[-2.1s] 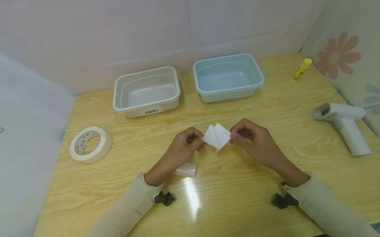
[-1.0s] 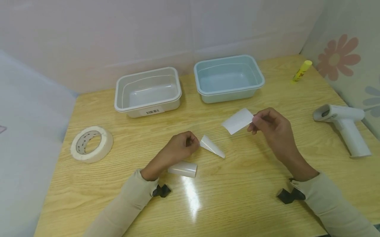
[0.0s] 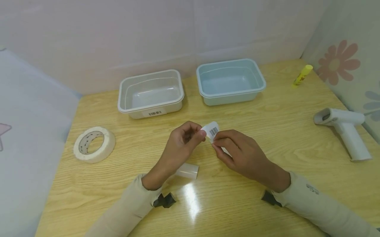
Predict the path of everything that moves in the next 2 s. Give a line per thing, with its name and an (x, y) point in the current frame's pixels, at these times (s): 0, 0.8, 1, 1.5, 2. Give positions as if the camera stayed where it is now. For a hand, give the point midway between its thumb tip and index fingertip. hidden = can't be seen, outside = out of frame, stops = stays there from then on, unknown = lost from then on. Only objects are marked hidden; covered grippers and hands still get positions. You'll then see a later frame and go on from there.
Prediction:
white barcode label: (211, 131) (217, 132) (217, 132) (216, 127) (221, 118)
left hand: (199, 134) (200, 139) (198, 137) (198, 128) (200, 116)
right hand: (211, 145) (225, 126) (225, 128) (226, 126) (232, 119)

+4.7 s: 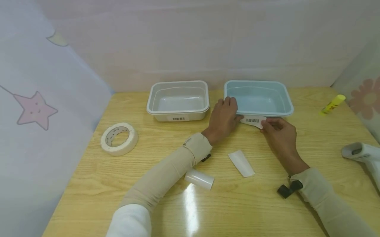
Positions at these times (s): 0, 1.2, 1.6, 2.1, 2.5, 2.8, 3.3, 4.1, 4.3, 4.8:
right hand: (259, 123) (260, 122) (261, 121) (261, 121) (257, 123) (249, 123) (236, 126) (258, 125) (257, 125) (253, 123)

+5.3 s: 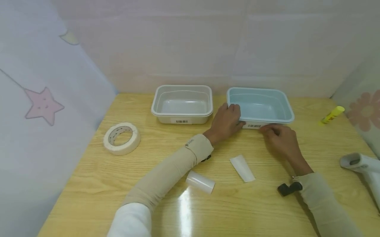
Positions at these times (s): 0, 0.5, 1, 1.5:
left hand: (236, 120) (235, 119) (235, 119) (231, 113)

